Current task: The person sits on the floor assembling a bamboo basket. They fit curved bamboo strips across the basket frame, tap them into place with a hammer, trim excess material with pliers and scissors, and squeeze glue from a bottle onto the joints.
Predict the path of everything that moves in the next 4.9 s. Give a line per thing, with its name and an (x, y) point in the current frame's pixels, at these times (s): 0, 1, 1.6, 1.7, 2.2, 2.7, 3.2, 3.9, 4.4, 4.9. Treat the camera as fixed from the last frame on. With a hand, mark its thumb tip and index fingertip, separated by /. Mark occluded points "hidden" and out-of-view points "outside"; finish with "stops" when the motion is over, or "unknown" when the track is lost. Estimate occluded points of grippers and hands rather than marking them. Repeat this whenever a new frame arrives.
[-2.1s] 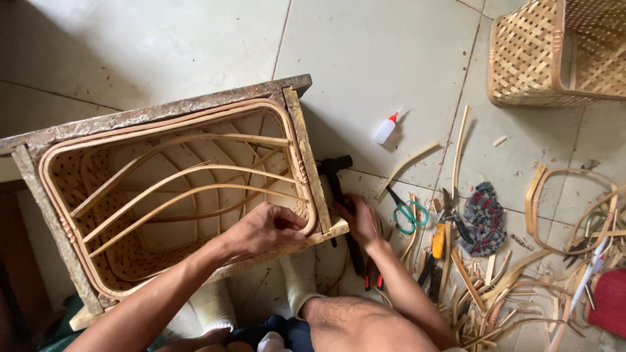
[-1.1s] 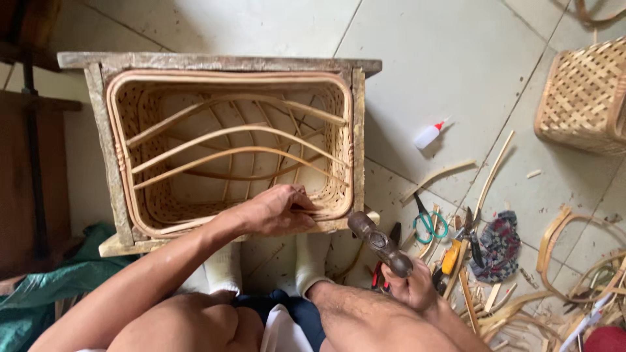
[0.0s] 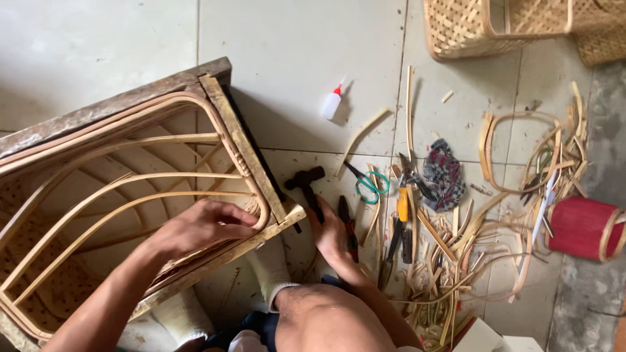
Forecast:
dark metal hammer: (316, 207) (312, 227) stops
red and black pliers: (348, 227) (389, 194) (250, 303) (233, 290) (224, 269) (230, 270) (277, 293) (272, 197) (295, 181) (341, 144)
left hand: (245, 235)/(251, 227) (263, 215)/(264, 208) (276, 199)/(268, 200) (272, 202)/(264, 199) (269, 207)/(261, 200) (275, 210)/(267, 207) (253, 232)/(259, 230) (257, 237)/(254, 232) (216, 275)/(207, 229) (201, 275)/(192, 238)
right hand: (310, 208)/(318, 192) (392, 210)/(383, 206) (283, 307)/(258, 275) (245, 305)/(231, 272) (228, 271)/(218, 263) (238, 278)/(226, 279) (310, 324)/(302, 286) (309, 197)/(308, 180) (336, 189)/(309, 169) (347, 166)/(352, 154)

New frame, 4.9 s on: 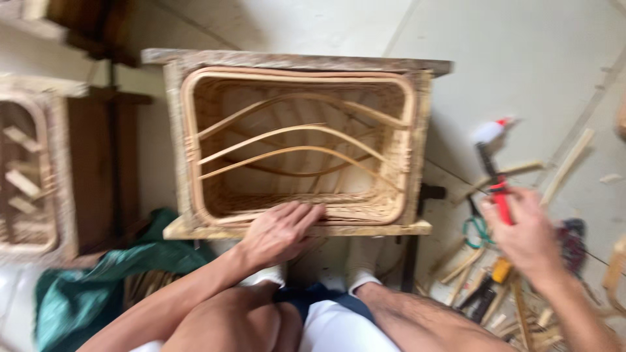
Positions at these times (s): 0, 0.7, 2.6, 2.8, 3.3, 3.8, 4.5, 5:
red and black pliers: (497, 188) (458, 265) (442, 264) stops
black-bladed knife with wooden handle: (469, 298) (469, 298) (469, 298) (469, 298) (469, 298) (491, 277) (520, 248) (391, 52)
left hand: (308, 240)/(320, 205) (319, 229)/(323, 182) (247, 112)/(247, 81) (245, 112)/(248, 80) (263, 108)/(265, 83) (234, 103)/(238, 83) (267, 74)/(268, 23) (308, 104)/(277, 14)
right hand: (486, 210)/(494, 200) (441, 270)/(456, 262) (455, 286)/(459, 284) (469, 281)/(471, 281) (505, 262)/(521, 258) (468, 282)/(469, 276) (499, 241)/(514, 231) (361, 62)/(364, 63)

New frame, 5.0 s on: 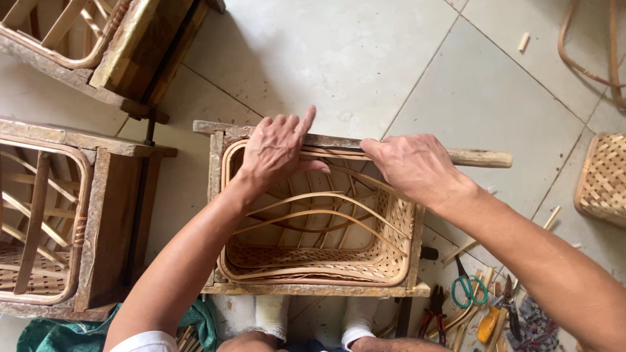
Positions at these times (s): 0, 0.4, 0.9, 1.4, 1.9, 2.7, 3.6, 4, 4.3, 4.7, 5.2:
dark metal hammer: (407, 305) (407, 305) (407, 305) (407, 305) (416, 286) (399, 175) (466, 277) (440, 318) (441, 283) stops
black-bladed knife with wooden handle: (406, 154) (390, 115) (479, 160) (479, 296) (470, 304) stops
short curved bamboo strip: (464, 248) (464, 248) (464, 248) (464, 248) (464, 248) (464, 248) (464, 248) (464, 248) (464, 248) (511, 236) (411, 222)
left hand: (326, 175)/(308, 103) (337, 175)/(303, 122) (297, 136)/(297, 130) (307, 140)/(312, 131) (306, 150)/(302, 133) (316, 136)/(323, 128) (313, 166)/(285, 149) (302, 160)/(275, 145) (319, 167)/(303, 131) (319, 302)/(334, 263) (320, 303)/(337, 267)
right hand: (378, 151)/(379, 152) (369, 133)/(369, 134) (466, 165)/(461, 155) (469, 274)/(492, 262) (404, 271)/(415, 265) (396, 185)/(395, 164) (444, 270)/(457, 260) (421, 304)/(431, 295) (496, 253)/(494, 256) (538, 211)/(542, 208) (426, 192)/(430, 171)

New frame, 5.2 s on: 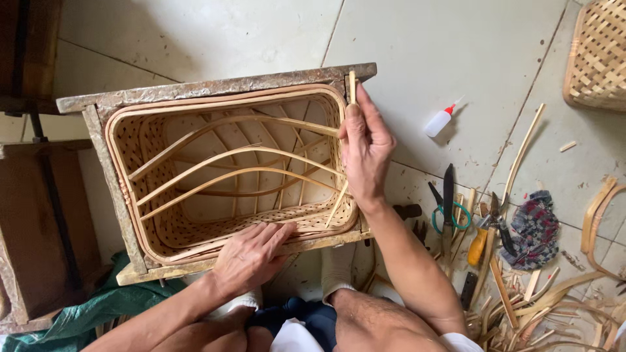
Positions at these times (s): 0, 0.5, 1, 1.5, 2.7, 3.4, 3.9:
short curved bamboo strip: (350, 152) (349, 154) (343, 157) (334, 161) (326, 179) (330, 154) (330, 154)
short curved bamboo strip: hidden hidden hidden hidden hidden (483, 211) (371, 157)
left hand: (282, 260)/(290, 220) (287, 262)/(294, 227) (287, 263)/(295, 228) (291, 255)/(294, 221) (262, 112)/(289, 96) (266, 112)/(250, 50) (278, 128)/(257, 65)
right hand: (353, 111)/(354, 84) (349, 116)/(352, 92) (333, 124)/(335, 101) (318, 127)/(319, 103) (294, 126)/(301, 98) (475, 196)/(478, 192) (374, 134)/(381, 102)

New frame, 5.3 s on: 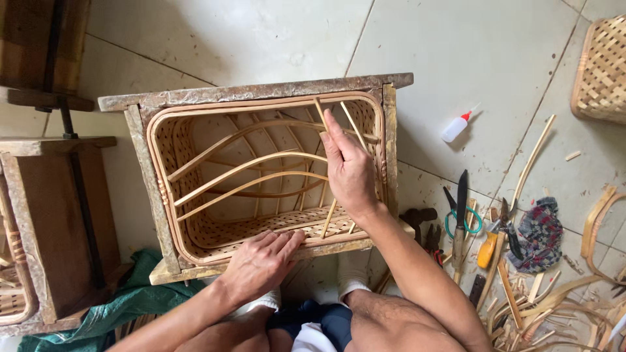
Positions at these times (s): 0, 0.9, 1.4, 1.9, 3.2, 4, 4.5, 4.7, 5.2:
dark metal hammer: (418, 223) (418, 223) (418, 223) (418, 223) (392, 102) (408, 231) (473, 232) (461, 254) (421, 250)
left hand: (293, 267)/(300, 233) (278, 110)/(319, 92) (278, 113)/(267, 52) (273, 113)/(250, 91) (297, 105)/(276, 64) (270, 262)/(272, 222) (272, 263)/(271, 238) (275, 266)/(275, 235) (293, 259)/(290, 232)
right hand: (323, 138)/(325, 113) (314, 145)/(315, 121) (315, 147)/(321, 117) (415, 233)/(418, 227) (394, 120)/(388, 101) (404, 235)/(391, 228) (473, 237)/(460, 223) (454, 262)/(446, 259) (412, 255)/(413, 231)

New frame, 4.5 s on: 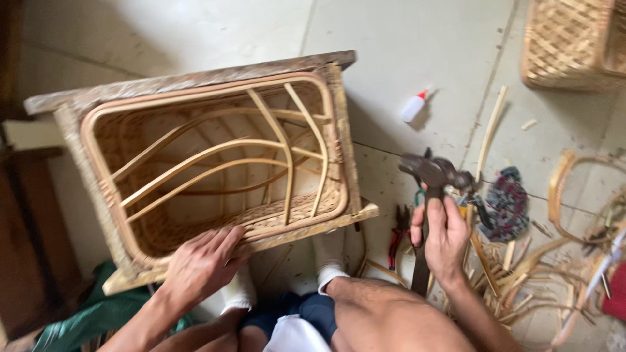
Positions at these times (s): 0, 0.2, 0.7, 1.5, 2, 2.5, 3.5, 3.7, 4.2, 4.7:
dark metal hammer: (432, 200) (428, 226) (385, 224) (424, 210) (411, 204) (398, 202) stops
short curved bamboo strip: hidden hidden hidden hidden hidden (394, 243) (270, 148) (272, 153) (267, 159) (263, 174)
left hand: (243, 256)/(238, 231) (246, 259)/(242, 227) (263, 250)/(257, 222) (259, 248)/(251, 226) (239, 253)/(237, 219) (259, 250)/(258, 226) (270, 239)/(262, 221) (269, 240)/(262, 219) (210, 118)/(234, 83) (201, 122)/(225, 92)
right hand: (435, 206)/(423, 195) (425, 236)/(417, 234) (380, 231)/(378, 207) (415, 216)/(409, 219) (404, 191)/(411, 175) (402, 219)/(409, 203) (254, 118)/(250, 92) (254, 125)/(251, 101) (238, 123)/(232, 97) (221, 137)/(219, 96)

